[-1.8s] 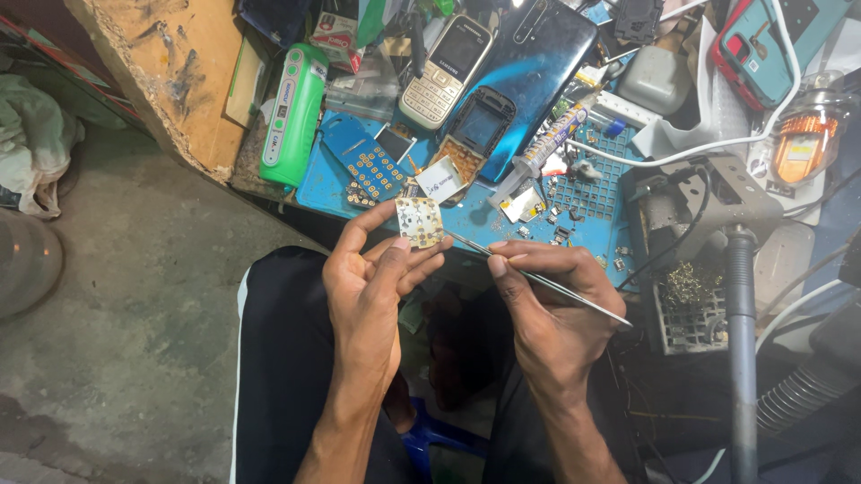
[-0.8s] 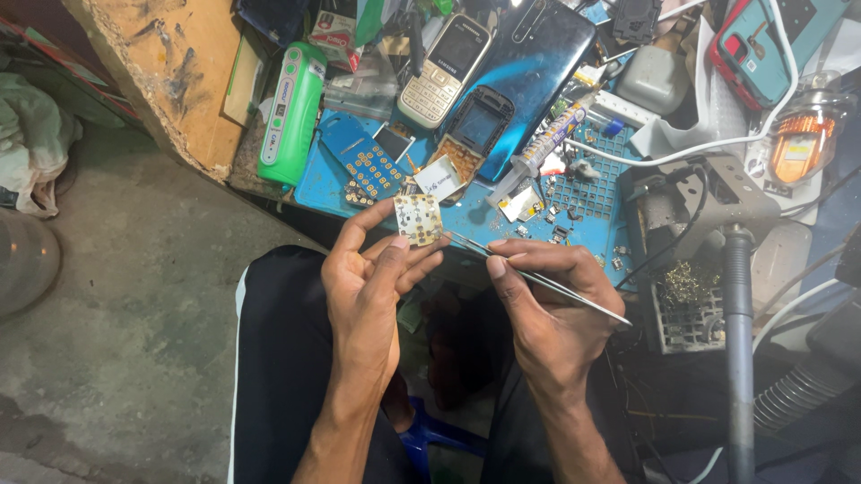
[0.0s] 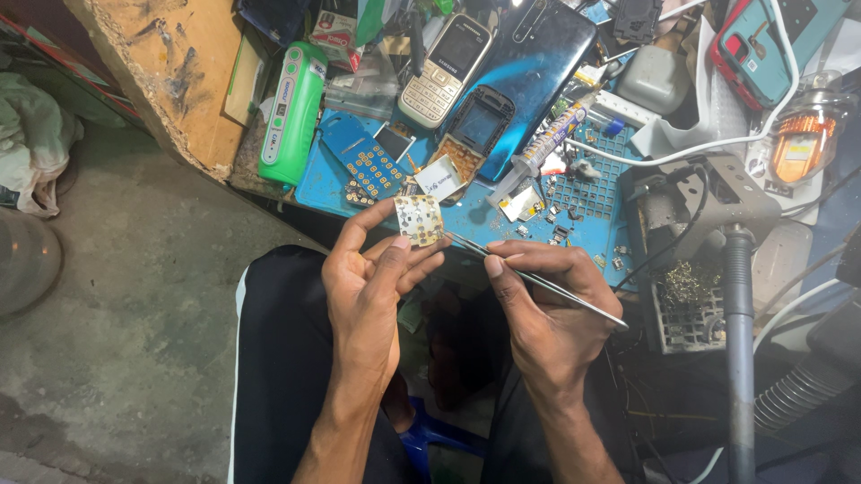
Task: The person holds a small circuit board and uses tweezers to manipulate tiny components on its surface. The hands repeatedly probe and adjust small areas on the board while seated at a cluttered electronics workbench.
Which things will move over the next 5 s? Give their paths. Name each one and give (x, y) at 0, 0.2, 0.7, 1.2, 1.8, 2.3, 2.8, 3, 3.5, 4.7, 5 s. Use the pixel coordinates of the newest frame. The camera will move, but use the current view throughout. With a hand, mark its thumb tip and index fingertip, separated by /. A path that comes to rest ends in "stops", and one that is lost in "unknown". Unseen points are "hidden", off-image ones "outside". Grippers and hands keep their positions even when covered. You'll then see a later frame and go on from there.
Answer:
long metal tweezers: (537, 280) (540, 278) (535, 283) (536, 285) (536, 284) (538, 283) (542, 284) (536, 283) (540, 280) (544, 264) (539, 258)
right hand: (497, 260)/(512, 257) (500, 259)/(515, 258) (494, 263)/(508, 262) (493, 265)/(508, 265) (493, 264)/(508, 264) (497, 262)/(512, 261) (499, 262)/(514, 262) (493, 264)/(509, 263) (500, 260)/(517, 260) (505, 242)/(522, 239) (503, 237)/(517, 234)

